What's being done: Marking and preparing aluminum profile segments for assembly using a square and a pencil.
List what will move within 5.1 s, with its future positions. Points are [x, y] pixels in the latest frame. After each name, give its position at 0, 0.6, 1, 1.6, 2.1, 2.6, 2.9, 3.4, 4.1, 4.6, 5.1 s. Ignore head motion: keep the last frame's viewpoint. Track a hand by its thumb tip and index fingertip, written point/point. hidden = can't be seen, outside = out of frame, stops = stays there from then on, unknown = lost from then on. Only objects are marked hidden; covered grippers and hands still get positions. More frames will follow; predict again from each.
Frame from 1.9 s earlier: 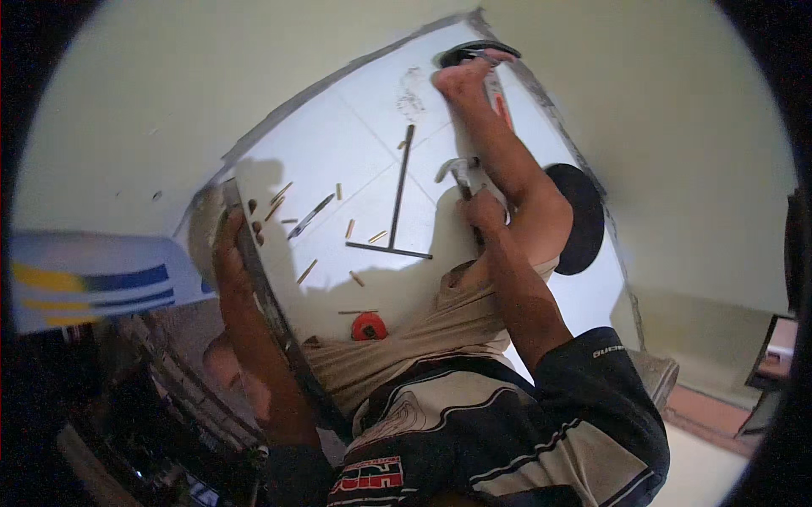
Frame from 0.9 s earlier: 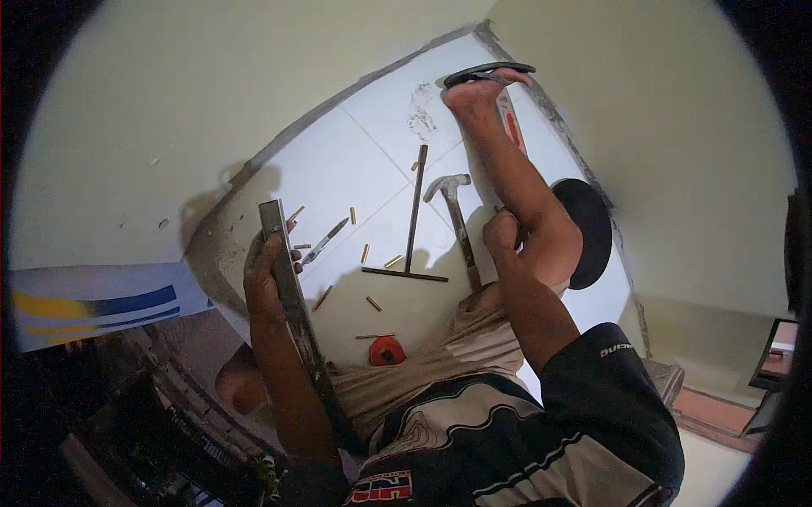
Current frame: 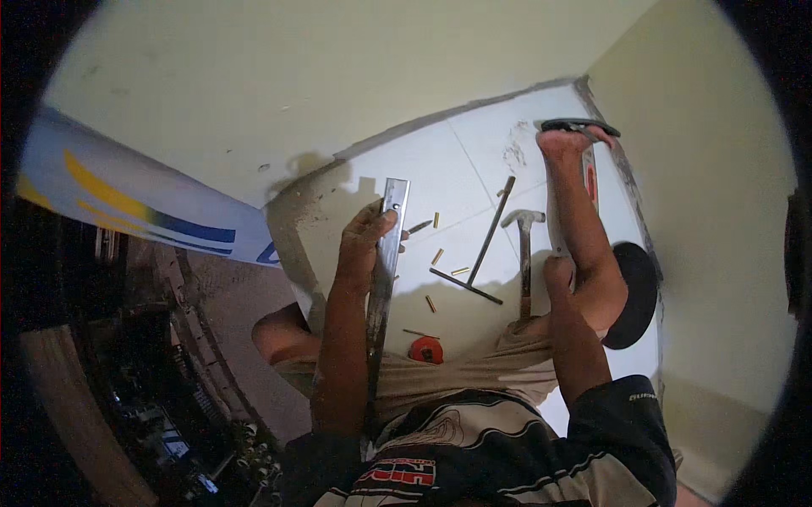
long aluminum profile: [379, 304] [397, 300] [397, 310] [399, 311] [402, 309] [399, 315] stops
left hand: [388, 216]/[389, 205] [424, 228]/[425, 212] [435, 240]/[432, 221] [439, 239]/[435, 226] [440, 235]/[436, 233] [438, 237]/[433, 232] [440, 237]/[435, 226] [442, 240]/[436, 225] stops
right hand: [549, 259]/[555, 266] [438, 215]/[445, 221] [435, 215]/[438, 217] [474, 224]/[469, 209] [459, 227]/[450, 212] [441, 226]/[435, 214] [444, 232]/[434, 217] [454, 233]/[433, 222] [451, 233]/[442, 219] [449, 232]/[445, 218] [463, 245]/[456, 221]

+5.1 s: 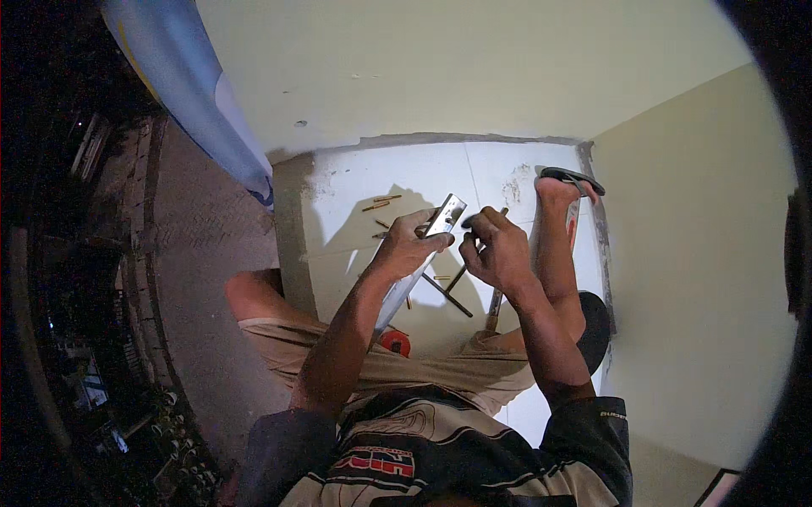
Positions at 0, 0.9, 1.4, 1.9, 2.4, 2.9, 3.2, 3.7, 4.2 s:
long aluminum profile: [392, 302] [394, 301] [394, 300] [392, 302] [404, 297] [406, 295] [381, 309] [387, 300] [395, 215]
left hand: [451, 238]/[445, 224] [450, 241]/[447, 225] [450, 240]/[445, 218] [450, 242]/[444, 223] [450, 243]/[446, 220] [454, 233]/[445, 214] [399, 244]/[396, 234] [352, 391]/[333, 367] [342, 396]/[316, 366]
right hand: [466, 244]/[465, 222] [466, 243]/[463, 223] [462, 244]/[461, 220] [458, 236]/[458, 220] [454, 235]/[459, 221] [420, 281]/[413, 281] [393, 288]/[387, 292] [402, 273]/[393, 285] [522, 237]/[481, 232]

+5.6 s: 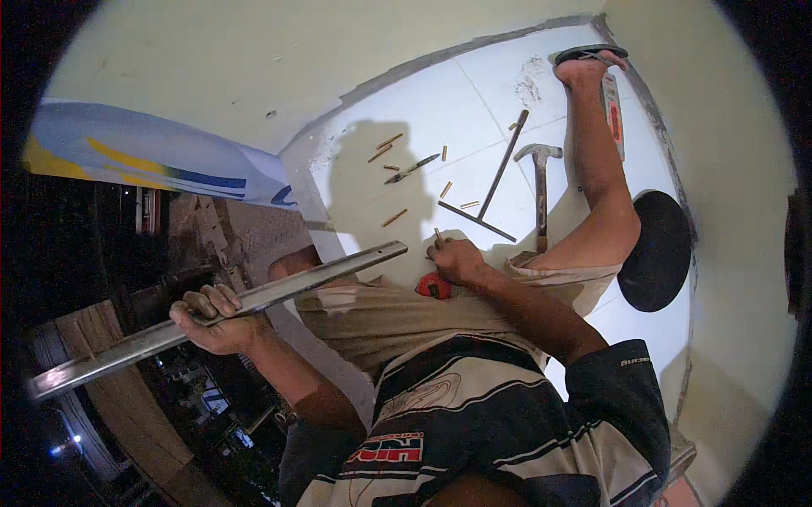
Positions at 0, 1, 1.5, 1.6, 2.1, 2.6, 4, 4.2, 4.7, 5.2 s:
long aluminum profile: [254, 300] [237, 324] [230, 325] [229, 326] [238, 319] [223, 322] [242, 302] [232, 295] stops
long brass anchor bolt: [469, 204] [469, 204] [469, 204] [469, 204] [469, 204] [469, 204] [435, 202] [397, 220] [366, 228] [342, 246]
brass anchor sleeve: [438, 234] [438, 234] [412, 226] [412, 225] [416, 221] [419, 216] [423, 204] hidden hidden hidden
thin metal nail: [430, 259] [423, 197] hidden hidden hidden hidden hidden hidden hidden hidden
left hand: [173, 321]/[189, 311] [209, 316]/[234, 317] [214, 308]/[229, 311] [213, 309]/[228, 311] [215, 305]/[228, 304] [239, 301]/[246, 297] [325, 267]/[311, 267] [333, 255]/[318, 250] [340, 251]/[321, 241] [330, 252]/[320, 245]
right hand: [439, 261]/[436, 253] [438, 210]/[442, 201] [420, 231]/[419, 223] [422, 233]/[420, 224] [430, 233]/[423, 217] [427, 222]/[430, 218] [428, 211]/[421, 212] [388, 232]/[386, 237] [358, 246]/[357, 248] [415, 204]/[418, 200]

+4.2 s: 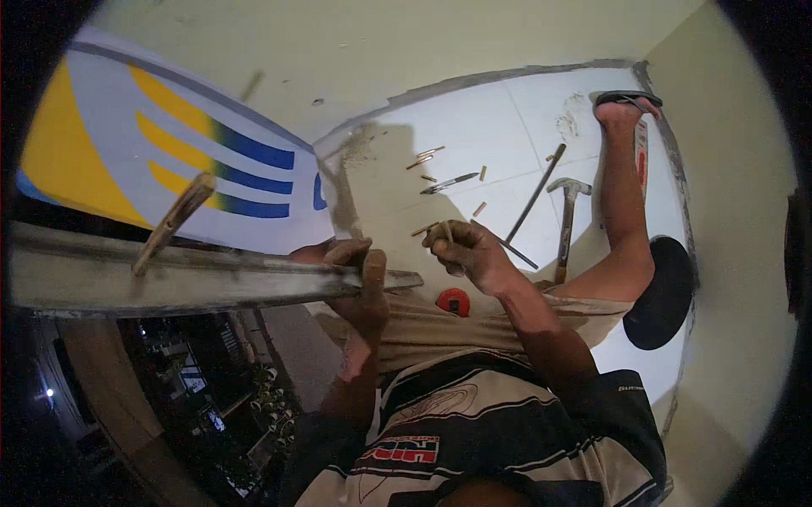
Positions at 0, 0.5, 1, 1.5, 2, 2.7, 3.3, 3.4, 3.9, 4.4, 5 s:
long aluminum profile: [260, 281] [260, 281] [267, 286] [282, 281] [269, 292] [269, 293] [268, 294] [268, 288] [278, 306] [272, 295] [257, 307]
long brass anchor bolt: [448, 233] [422, 237] [395, 251] [399, 258] [396, 263] [388, 265] [399, 264] [398, 265] [414, 273] [398, 267] [379, 260]
long brass anchor bolt: [421, 231] [421, 231] [421, 231] [421, 231] [421, 231] [421, 231] [426, 225] [423, 228] [450, 231] stops
left hand: [377, 257]/[360, 249] [389, 255]/[371, 241] [379, 255]/[368, 245] [380, 251]/[362, 250] [381, 257]/[365, 257] [369, 257]/[356, 261] [382, 255]/[364, 259] [381, 254]/[363, 255] [399, 261]/[380, 261] [368, 261]/[359, 260] [370, 264]/[366, 252]
right hand: [435, 243]/[429, 247] [409, 253]/[404, 254] [461, 218]/[461, 214] [464, 259]/[481, 259] [472, 245]/[482, 244] [474, 227]/[476, 218] [432, 227]/[437, 229] [432, 231]/[435, 236] [448, 225]/[452, 217] [415, 189]/[421, 189] [399, 259]/[393, 251]

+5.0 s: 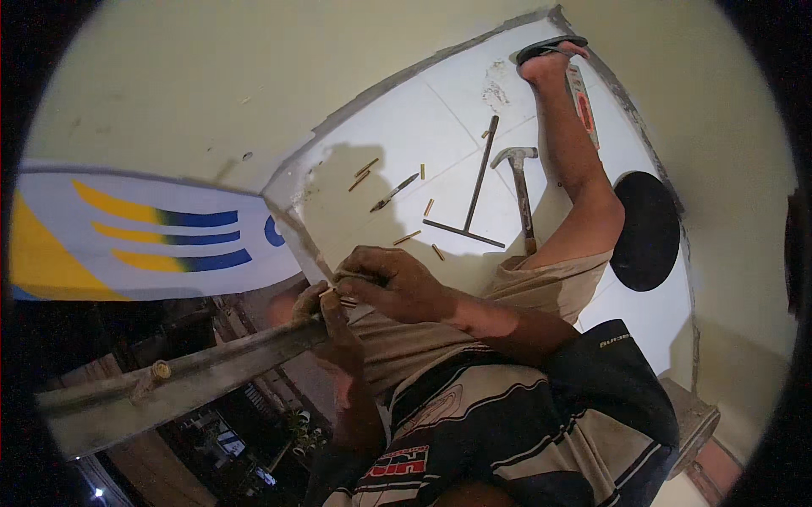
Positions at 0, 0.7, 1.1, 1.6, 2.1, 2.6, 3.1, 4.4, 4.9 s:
long aluminum profile: [241, 361] [233, 350] [250, 355] [254, 365] [251, 359] [229, 360] [237, 356] [229, 349] [212, 393]
long brass anchor bolt: [332, 290] [340, 285] [326, 295] [335, 292] [344, 289] [339, 298] [354, 288] [392, 288] [374, 309]
left hand: [327, 296]/[324, 285] [304, 305]/[310, 291] [307, 310]/[305, 301] [320, 317]/[304, 308] [308, 312]/[292, 305] [308, 302]/[297, 302] [327, 298]/[309, 297] [248, 333]/[277, 328] [194, 388]/[228, 379]
right hand: [350, 284]/[345, 278] [367, 283]/[357, 276] [348, 295]/[337, 285] [340, 291]/[322, 280] [363, 284]/[356, 285] [365, 296]/[362, 292] [375, 272]/[345, 264] [398, 280]/[403, 284] [378, 302]/[380, 298]

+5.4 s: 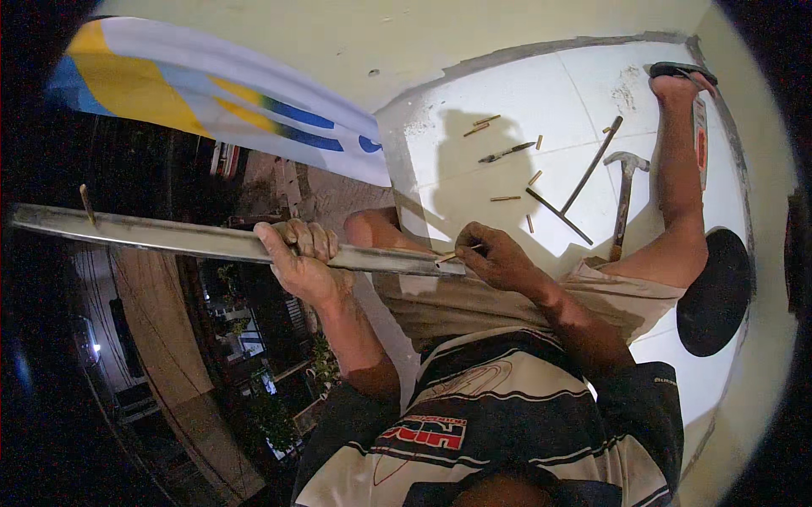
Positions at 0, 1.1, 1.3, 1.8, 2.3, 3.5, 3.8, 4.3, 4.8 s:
long aluminum profile: [254, 246] [285, 213] [298, 201] [304, 203] [320, 218] [506, 285] [502, 282] [515, 279] [567, 244]
long brass anchor bolt: [450, 256] [457, 267] [459, 268] hidden hidden hidden [626, 241] [619, 239] hidden
left hand: [254, 231]/[288, 241] [301, 193]/[328, 214] [320, 186]/[341, 203] [338, 205]/[346, 217] [357, 207]/[358, 214] [500, 292]/[514, 296] [594, 300]/[600, 221] [618, 286]/[626, 218] [598, 256]/[602, 186]
right hand: [459, 251]/[463, 250] [453, 269]/[455, 265] [453, 275]/[453, 267] [445, 300]/[444, 270] [467, 280]/[465, 254] [623, 298]/[626, 281] [621, 287]/[615, 270] [615, 278]/[605, 262] [699, 211]/[700, 208]

